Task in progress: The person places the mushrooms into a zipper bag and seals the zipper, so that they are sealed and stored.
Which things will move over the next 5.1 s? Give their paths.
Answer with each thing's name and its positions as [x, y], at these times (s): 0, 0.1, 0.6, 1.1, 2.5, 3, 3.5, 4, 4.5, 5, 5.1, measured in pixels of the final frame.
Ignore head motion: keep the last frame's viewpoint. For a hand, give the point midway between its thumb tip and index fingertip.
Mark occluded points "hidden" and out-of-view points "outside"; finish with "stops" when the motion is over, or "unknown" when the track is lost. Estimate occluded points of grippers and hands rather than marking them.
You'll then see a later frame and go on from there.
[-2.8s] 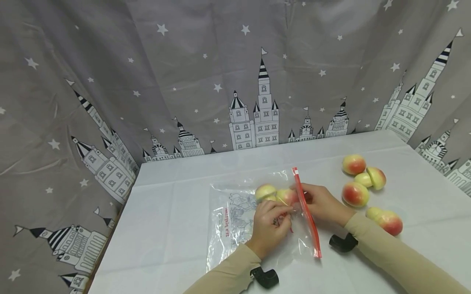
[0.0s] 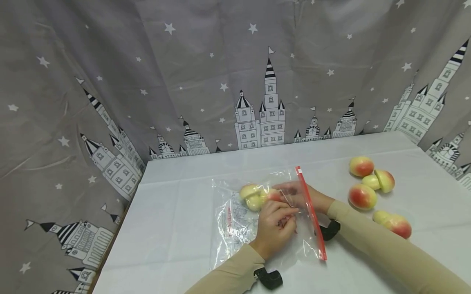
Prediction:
right hand: [267, 193] [265, 193] [263, 195] [266, 195] [373, 187] [382, 204] [380, 217] [376, 222] stops

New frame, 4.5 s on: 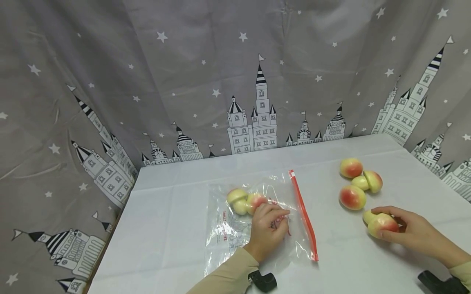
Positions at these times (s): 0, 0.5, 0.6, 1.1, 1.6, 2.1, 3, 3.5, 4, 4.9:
yellow and red toy mushroom: [380, 224] [380, 224] [381, 224] [381, 223] [383, 211] [370, 198] [335, 198] [322, 201] [319, 203] [312, 206]
right hand: [365, 222] [365, 222] [365, 222] [365, 220] [368, 211] [356, 197] [321, 198] [308, 200] [304, 202] [298, 204]

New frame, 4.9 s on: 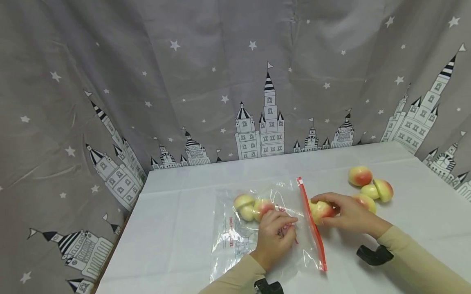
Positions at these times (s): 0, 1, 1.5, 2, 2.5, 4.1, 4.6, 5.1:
yellow and red toy mushroom: [245, 207] [245, 207] [245, 207] [245, 207] [244, 207] hidden [233, 209] [233, 209]
yellow and red toy mushroom: [263, 209] [263, 209] [263, 209] [263, 209] [262, 209] hidden hidden [250, 216]
yellow and red toy mushroom: [320, 212] [301, 212] [293, 211] [289, 210] [285, 209] hidden hidden [273, 208]
right hand: [306, 211] [291, 215] [282, 212] [278, 208] [276, 209] unknown

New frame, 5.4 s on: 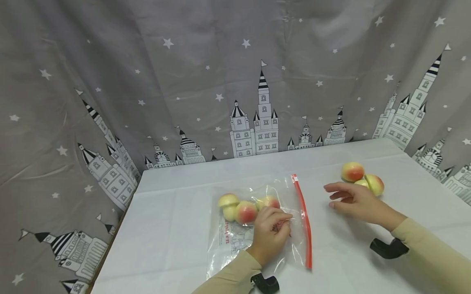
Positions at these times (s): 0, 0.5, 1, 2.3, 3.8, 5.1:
yellow and red toy mushroom: [354, 201] [354, 201] [354, 201] [343, 197] [335, 193] [306, 210]
right hand: [317, 196] [355, 189] [359, 197] [338, 196] [323, 191] [292, 211]

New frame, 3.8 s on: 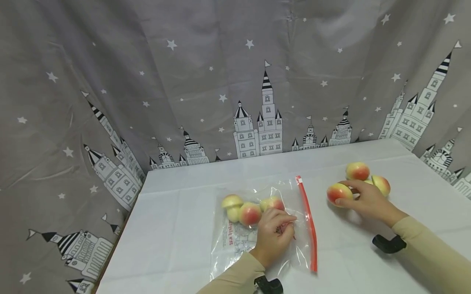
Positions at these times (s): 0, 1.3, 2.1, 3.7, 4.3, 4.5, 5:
yellow and red toy mushroom: [340, 195] [310, 212] [294, 214] hidden [283, 212] stops
right hand: [327, 193] [296, 212] [283, 216] unknown

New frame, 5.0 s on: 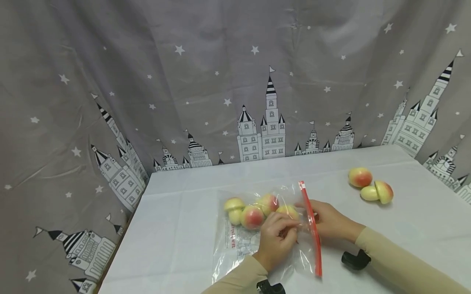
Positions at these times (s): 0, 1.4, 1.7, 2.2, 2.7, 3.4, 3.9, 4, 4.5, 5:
yellow and red toy mushroom: [378, 193] [378, 193] [378, 193] [378, 193] [378, 191] [379, 192] [373, 185] [369, 184] [350, 192] [336, 200]

